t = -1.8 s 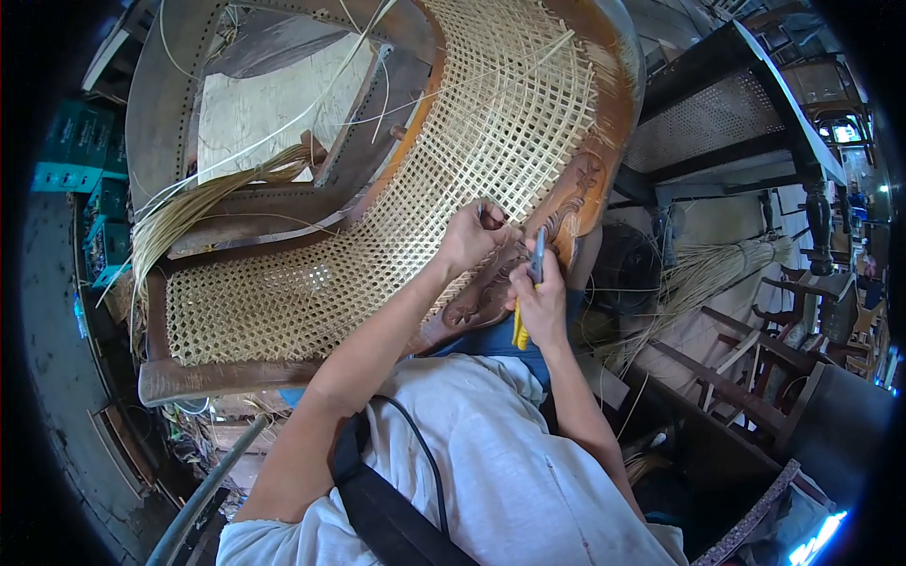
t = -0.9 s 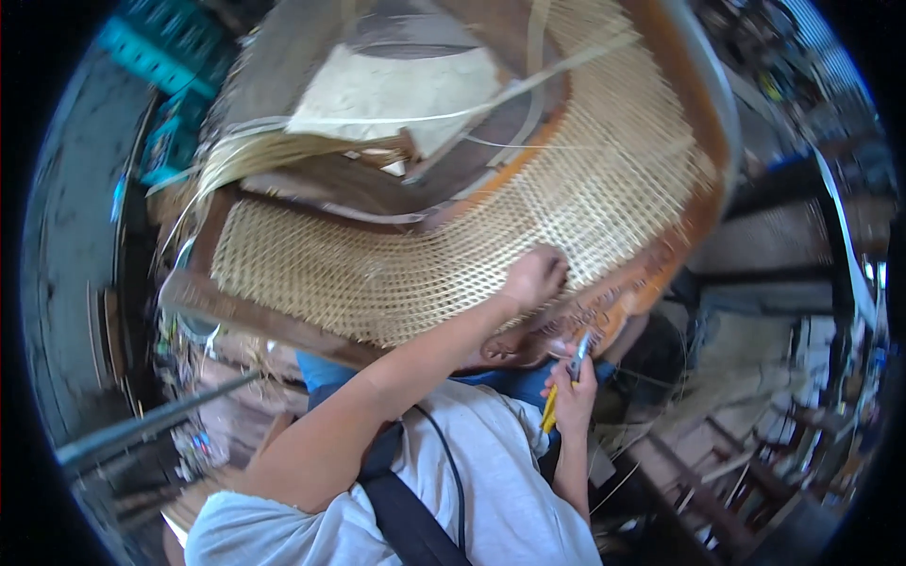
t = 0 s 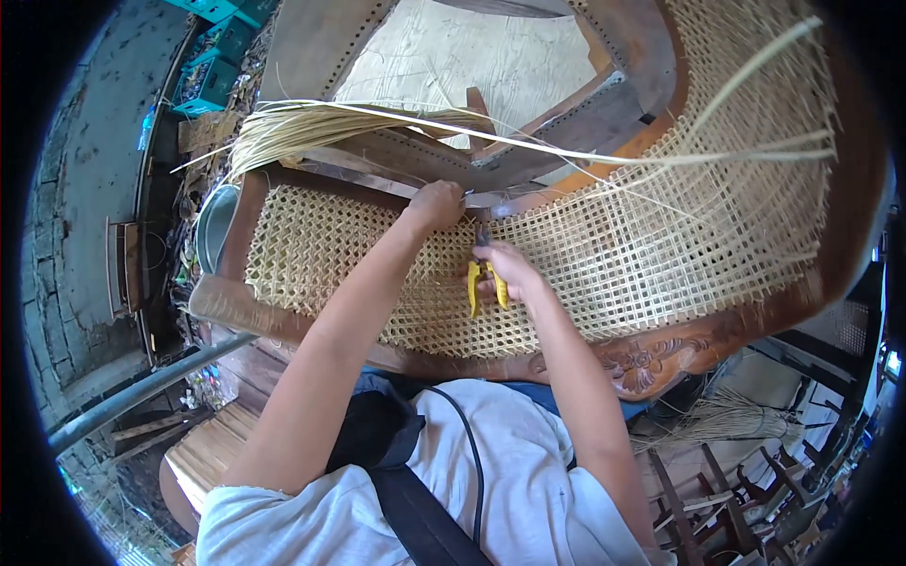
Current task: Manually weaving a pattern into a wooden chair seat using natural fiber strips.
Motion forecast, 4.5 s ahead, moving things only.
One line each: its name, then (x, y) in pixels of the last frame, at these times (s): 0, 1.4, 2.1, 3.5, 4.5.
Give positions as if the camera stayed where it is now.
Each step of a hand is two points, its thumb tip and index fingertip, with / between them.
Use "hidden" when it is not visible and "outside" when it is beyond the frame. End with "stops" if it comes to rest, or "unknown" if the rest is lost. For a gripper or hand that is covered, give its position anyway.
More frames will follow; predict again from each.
yellow-handled cutting pliers: (484, 269) (553, 428) hidden (574, 441) (574, 441)
right hand: (476, 243)/(470, 251) (552, 434)/(557, 413) (480, 219)/(481, 213) (479, 220)/(477, 213) (484, 229)/(477, 220)

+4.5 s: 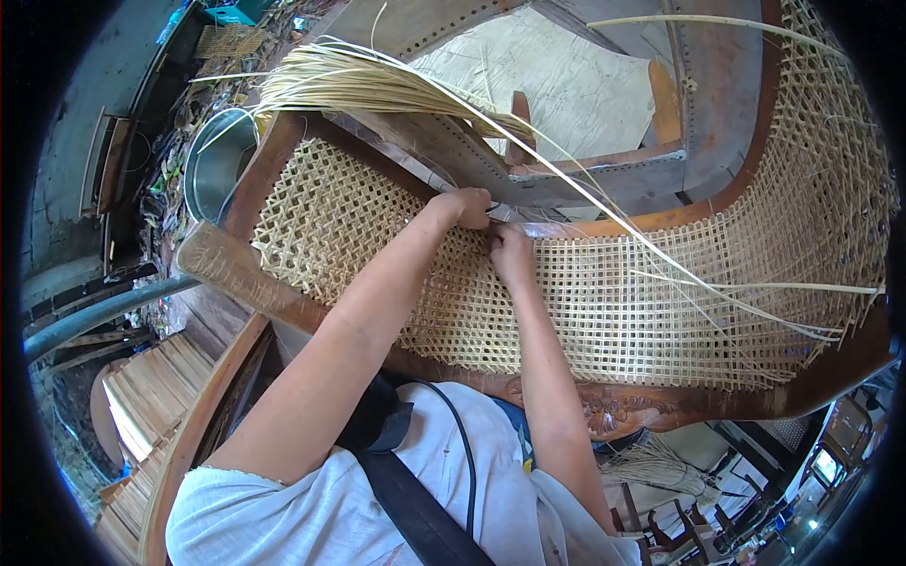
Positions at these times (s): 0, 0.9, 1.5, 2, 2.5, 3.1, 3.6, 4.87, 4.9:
slim metal weaving tool: (491, 208) (496, 215) (513, 215) (550, 262) (628, 343) (633, 375) (632, 371) (573, 286) (572, 284)
left hand: (484, 226)/(477, 215) (483, 224)/(479, 216) (506, 211)/(493, 214) (539, 278)/(531, 278) (531, 243)/(530, 246) (527, 230)/(533, 236) (531, 235)/(534, 241) (543, 236)/(546, 235) (547, 241)/(549, 239)
right hand: (496, 242)/(491, 231) (500, 246)/(497, 233) (497, 259)/(498, 248) (552, 258)/(549, 250) (616, 340)/(621, 339) (622, 372)/(628, 373) (624, 371)/(627, 371) (565, 256)/(562, 269) (563, 255)/(560, 268)

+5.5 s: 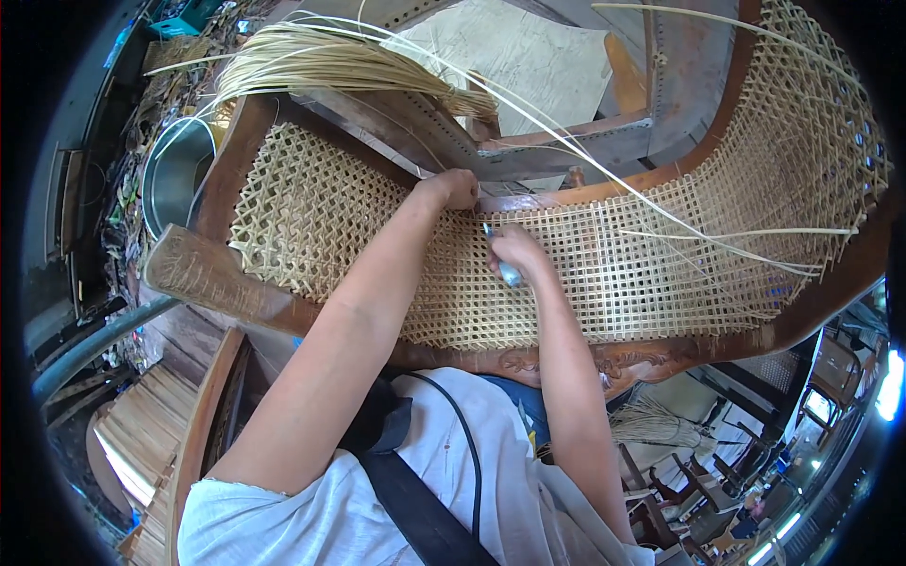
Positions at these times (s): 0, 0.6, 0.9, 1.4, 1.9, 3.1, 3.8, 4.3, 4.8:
slim metal weaving tool: (501, 258) (495, 243) (503, 247) (542, 275) (504, 264) (501, 255) (483, 229) (546, 249) (501, 243)
left hand: (469, 205)/(471, 201) (467, 204)/(464, 204) (483, 224)/(483, 208) (508, 229)/(508, 231) (476, 217)/(471, 208) (474, 232)/(480, 225) (476, 224)/(480, 220) (476, 206)/(481, 202) (485, 225)/(482, 221)
right hand: (491, 243)/(489, 248) (480, 228)/(480, 236) (488, 228)/(482, 232) (518, 237)/(528, 262) (487, 249)/(487, 258) (484, 232)/(492, 232) (481, 239)/(488, 243) (539, 257)/(538, 267) (508, 259)/(513, 254)

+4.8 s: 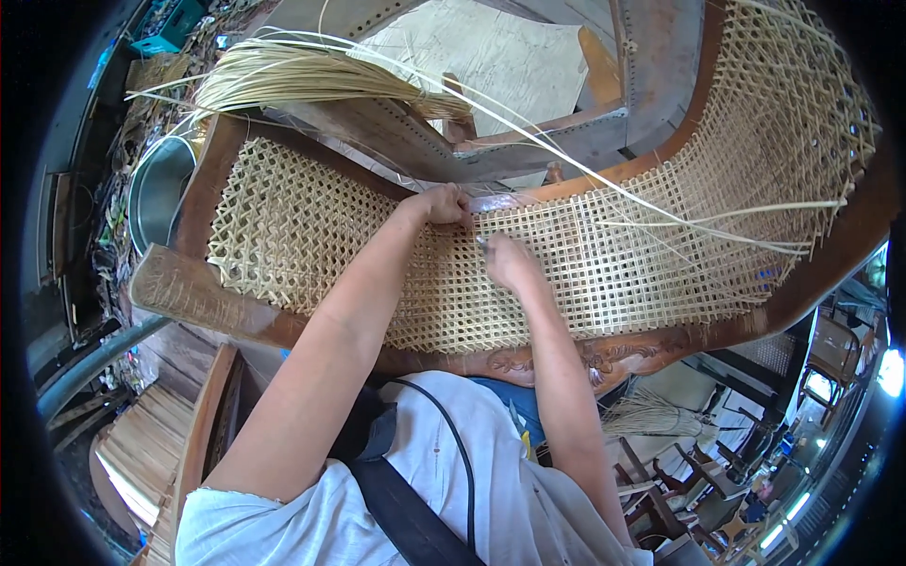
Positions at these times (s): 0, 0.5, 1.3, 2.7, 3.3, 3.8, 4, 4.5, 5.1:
slim metal weaving tool: (484, 243) (481, 244) (484, 251) (527, 222) (491, 248) (480, 239) (475, 235) (465, 226) (509, 240)
left hand: (469, 226)/(465, 222) (469, 226)/(466, 223) (471, 233)/(466, 222) (497, 236)/(492, 237) (480, 231)/(476, 227) (467, 232)/(467, 232) (468, 234)/(465, 234) (464, 230)/(465, 222) (445, 177)/(422, 160)
right hand: (492, 260)/(498, 254) (484, 252)/(485, 246) (482, 258)/(489, 252) (517, 235)/(525, 230) (492, 259)/(495, 261) (485, 252)/(488, 249) (485, 256)/(486, 252) (472, 243)/(473, 239) (498, 251)/(499, 252)

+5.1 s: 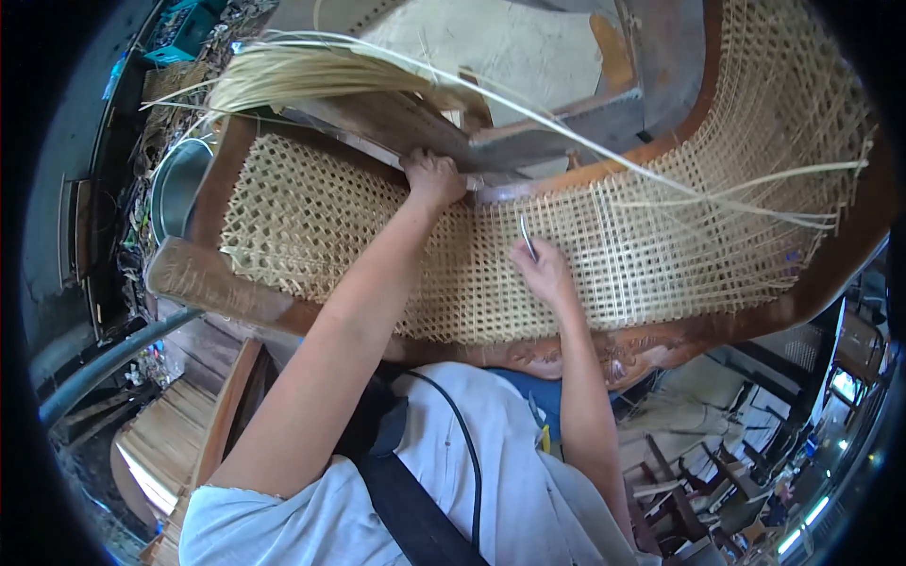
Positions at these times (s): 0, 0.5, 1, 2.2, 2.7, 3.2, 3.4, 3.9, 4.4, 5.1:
slim metal weaving tool: (528, 239) (498, 237) (635, 314) (516, 261) (515, 257) (518, 263) (515, 259) (530, 256) (519, 238) (531, 269)
left hand: (464, 177)/(440, 161) (454, 202)/(442, 184) (480, 204)/(476, 187) (503, 232)/(501, 221) (504, 232)/(503, 218) (499, 236)/(500, 229) (499, 236)/(500, 231) (501, 242)/(503, 237) (496, 180)/(503, 181) (518, 245)/(514, 237)
right hand: (517, 250)/(518, 251) (520, 264)/(518, 252) (626, 325)/(624, 329) (526, 270)/(532, 269) (520, 265)/(523, 262) (526, 272)/(529, 270) (523, 270)/(528, 273) (531, 266)/(536, 266) (517, 258)/(523, 247) (537, 281)/(545, 278)

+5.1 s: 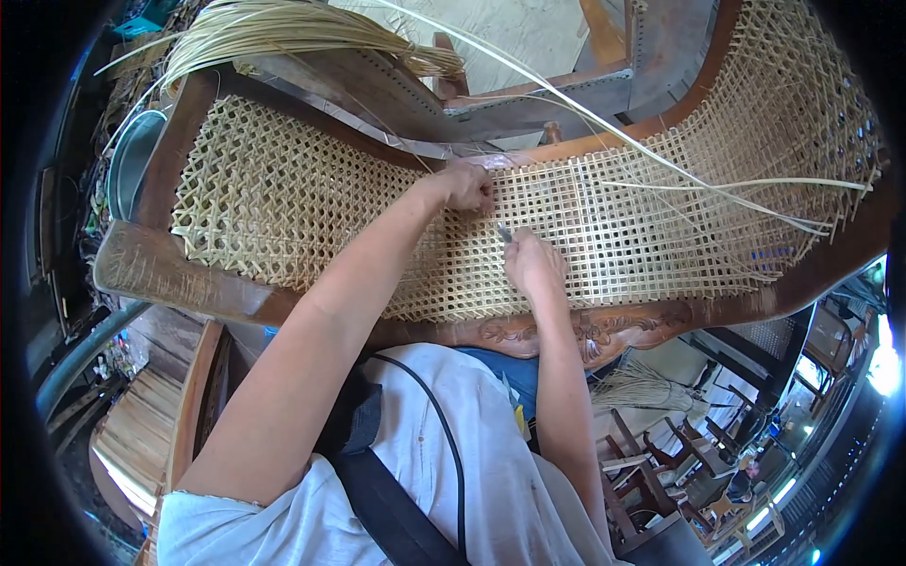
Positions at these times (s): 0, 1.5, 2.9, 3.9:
left hand: (490, 210)/(486, 202) (487, 212)/(488, 206) (466, 205)/(471, 204) (470, 200)/(466, 194)
right hand: (511, 248)/(519, 246) (503, 254)/(514, 261) (565, 267)/(572, 267) (598, 299)/(604, 296)

